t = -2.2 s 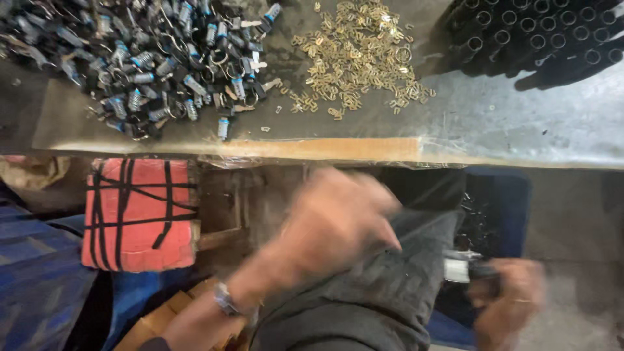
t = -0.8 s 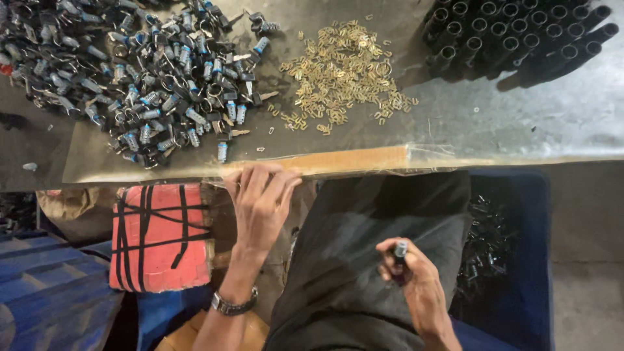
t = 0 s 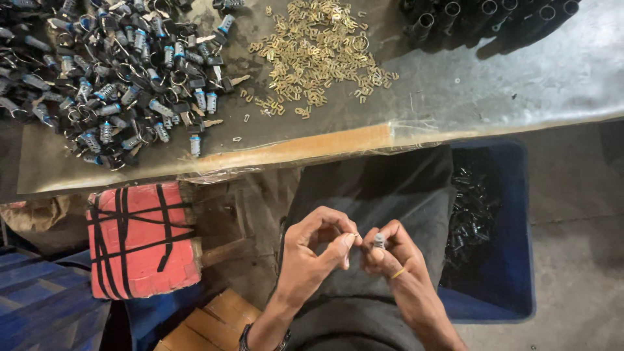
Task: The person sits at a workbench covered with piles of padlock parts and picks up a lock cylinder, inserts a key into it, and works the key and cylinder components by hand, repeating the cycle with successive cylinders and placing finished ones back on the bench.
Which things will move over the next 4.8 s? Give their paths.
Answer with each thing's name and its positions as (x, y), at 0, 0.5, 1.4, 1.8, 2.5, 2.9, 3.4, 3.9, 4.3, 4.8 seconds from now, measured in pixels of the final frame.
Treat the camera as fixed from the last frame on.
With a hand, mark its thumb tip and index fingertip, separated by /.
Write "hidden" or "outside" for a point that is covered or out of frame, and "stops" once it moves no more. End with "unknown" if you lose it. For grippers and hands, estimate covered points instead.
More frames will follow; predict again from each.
silver and blue lock cylinder with keys: (378, 243) (372, 239) (369, 242) (376, 259) (342, 236) (346, 226) (346, 216) (355, 238) (373, 248) (383, 251)
black tubular lock housing: (528, 28) (528, 28) (528, 28) (528, 28) (546, 19) (534, 33) (564, 107) (431, 244) (413, 242) (407, 248)
left hand: (348, 237)/(348, 234) (355, 237)/(353, 229) (357, 242)/(355, 228) (372, 259)/(380, 248) (342, 238)/(346, 237) (343, 229)/(349, 228) (331, 218)/(353, 205) (338, 237)/(346, 262) (362, 248)/(370, 275) (373, 257)/(361, 267)
right hand: (378, 250)/(378, 247) (379, 240)/(367, 233) (373, 249)/(372, 246) (377, 268)/(398, 235) (526, 38)/(562, 7) (504, 53)/(538, 36) (537, 103)/(572, 92) (423, 272)/(412, 230) (440, 237)/(414, 232) (414, 246)/(411, 239)

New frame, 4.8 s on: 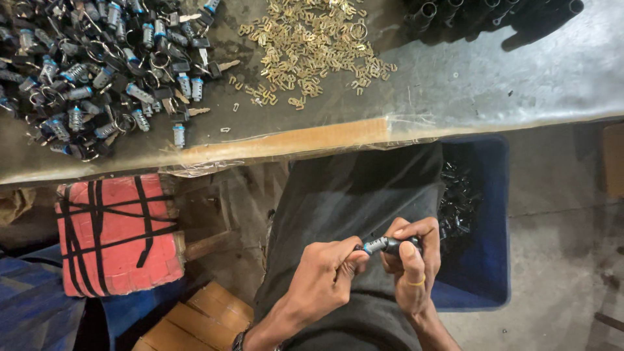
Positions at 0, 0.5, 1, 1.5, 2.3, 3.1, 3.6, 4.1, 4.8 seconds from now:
silver and blue lock cylinder with keys: (373, 246) (381, 256) (388, 252) (400, 253) (390, 268) (323, 115) stops
black tubular lock housing: (402, 246) (409, 258) (412, 252) (424, 251) (409, 270) (374, 222) (368, 229) (392, 239) (396, 237)
left hand: (367, 254)/(355, 264) (362, 263)/(358, 261) (371, 257)/(362, 265) (385, 263)/(375, 264) (367, 275)/(365, 274) (320, 128)/(313, 103) (344, 241)/(348, 232) (341, 250)/(353, 236) (333, 256)/(340, 242)
right hand: (408, 243)/(404, 235) (410, 249)/(411, 246) (421, 239)/(406, 242) (440, 254)/(420, 244) (416, 258)/(401, 262) (358, 225)/(356, 220) (373, 231)/(369, 227) (386, 249)/(388, 232) (392, 249)/(394, 230)

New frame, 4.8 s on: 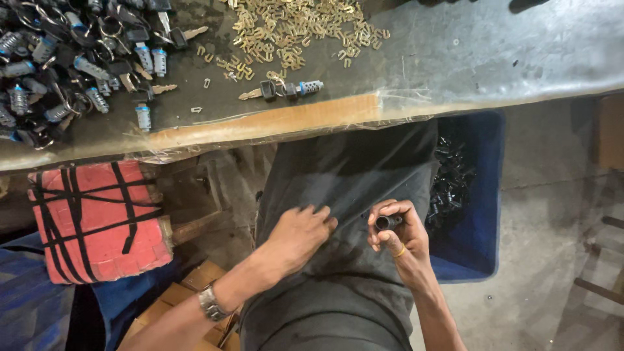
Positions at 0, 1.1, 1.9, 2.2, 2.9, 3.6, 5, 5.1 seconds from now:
silver and blue lock cylinder with keys: (302, 89) (302, 89) (302, 107) (345, 196) (354, 288) (332, 305) (353, 227) (358, 226)
black tubular lock housing: (387, 222) (375, 225) (376, 207) (378, 201) (381, 286) (365, 303) (381, 227) (384, 226)
left hand: (323, 239)/(330, 225) (363, 245)/(369, 196) (286, 116)/(287, 108) (323, 209)/(323, 202) (340, 308)/(348, 323) (316, 326)/(336, 332) (341, 237)/(330, 237) (346, 237)/(333, 235)
right hand: (382, 233)/(385, 213) (372, 240)/(371, 217) (348, 212)/(359, 198) (356, 195)/(350, 192) (357, 298)/(356, 285) (381, 297)/(371, 284) (382, 219)/(382, 215) (389, 217)/(388, 215)

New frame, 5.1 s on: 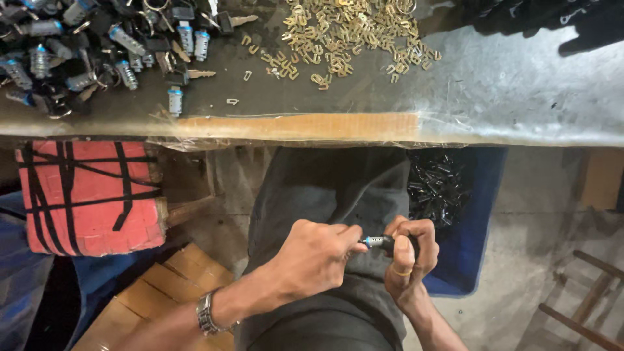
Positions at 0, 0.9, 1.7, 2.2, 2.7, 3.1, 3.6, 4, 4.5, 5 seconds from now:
silver and blue lock cylinder with keys: (373, 241) (376, 234) (428, 235) (409, 229) (381, 136) (378, 108) (340, 95) stops
black tubular lock housing: (398, 244) (389, 234) (435, 236) (419, 232) (411, 160) (408, 132) (387, 174) (378, 215) (389, 230) (391, 232)
small silver latch piece: hidden hidden hidden hidden hidden hidden (380, 158) (375, 212) (382, 239) (384, 230)
left hand: (359, 250)/(347, 246) (369, 244)/(365, 232) (422, 250)/(421, 225) (400, 236)/(393, 226) (364, 145)/(363, 136) (358, 117)/(358, 102) (361, 167)/(371, 138) (363, 214)/(372, 208) (375, 246)/(373, 233) (368, 241)/(378, 229)
right hand: (404, 236)/(402, 233) (395, 219)/(384, 230) (454, 214)/(432, 222) (438, 213)/(414, 222) (433, 142)/(401, 144) (376, 112)/(373, 110) (392, 163)/(373, 155) (395, 198)/(363, 206) (410, 216)/(389, 215) (402, 220)/(388, 217)

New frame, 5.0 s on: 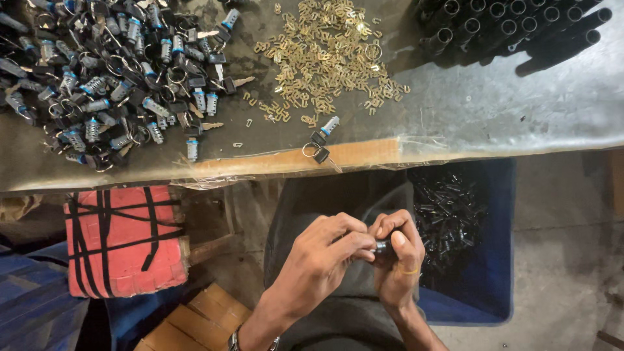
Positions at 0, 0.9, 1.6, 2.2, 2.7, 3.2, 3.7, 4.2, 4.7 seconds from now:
silver and blue lock cylinder with keys: (327, 130) (327, 130) (336, 185) (367, 228) (350, 234) (370, 251) (373, 259) (468, 242) hidden
black tubular lock housing: (389, 248) (390, 234) (401, 220) (402, 231) (396, 236) (399, 251) (393, 259) (481, 244) hidden
left hand: (365, 257)/(370, 243) (324, 169)/(311, 150) (327, 195)/(326, 192) (354, 245)/(364, 256) (336, 246)/(346, 265) (360, 259)/(356, 284) (360, 275)/(352, 270) (343, 234)/(342, 209) (216, 94)/(203, 94)
right hand: (397, 235)/(385, 235) (405, 217)/(391, 224) (386, 210)/(374, 201) (369, 231)/(365, 221) (416, 212)/(392, 224) (424, 231)/(408, 235) (398, 241)/(393, 246) (473, 231)/(470, 230) (407, 229)/(402, 217)

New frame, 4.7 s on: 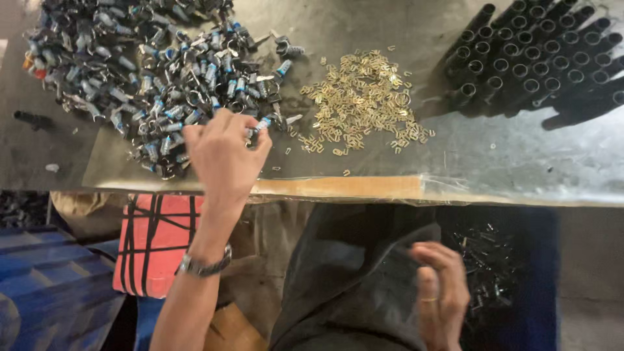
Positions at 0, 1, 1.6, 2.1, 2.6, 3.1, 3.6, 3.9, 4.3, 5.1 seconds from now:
silver and blue lock cylinder with keys: (261, 125) (385, 255) (364, 258) (338, 254) (365, 263) (380, 266) (374, 283) (351, 261) (353, 247) (374, 269)
black tubular lock housing: (593, 110) (593, 110) (593, 110) (593, 110) (593, 110) (593, 110) (593, 110) (593, 110) outside (418, 281)
left hand: (265, 125)/(255, 124) (337, 238)/(333, 231) (333, 245)/(334, 242) (317, 248)/(313, 242) (352, 262)/(346, 252) (371, 265)/(370, 257) (369, 289)/(375, 283) (347, 263)/(353, 261) (339, 247)/(364, 240) (357, 270)/(370, 299)
right hand: (426, 266)/(422, 253) (385, 259)/(362, 249) (370, 262)/(346, 271) (347, 261)/(325, 275) (371, 267)/(352, 281) (384, 274)/(367, 286) (401, 303)/(393, 287) (592, 131)/(620, 128) (593, 167)/outside (447, 280)/(431, 269)

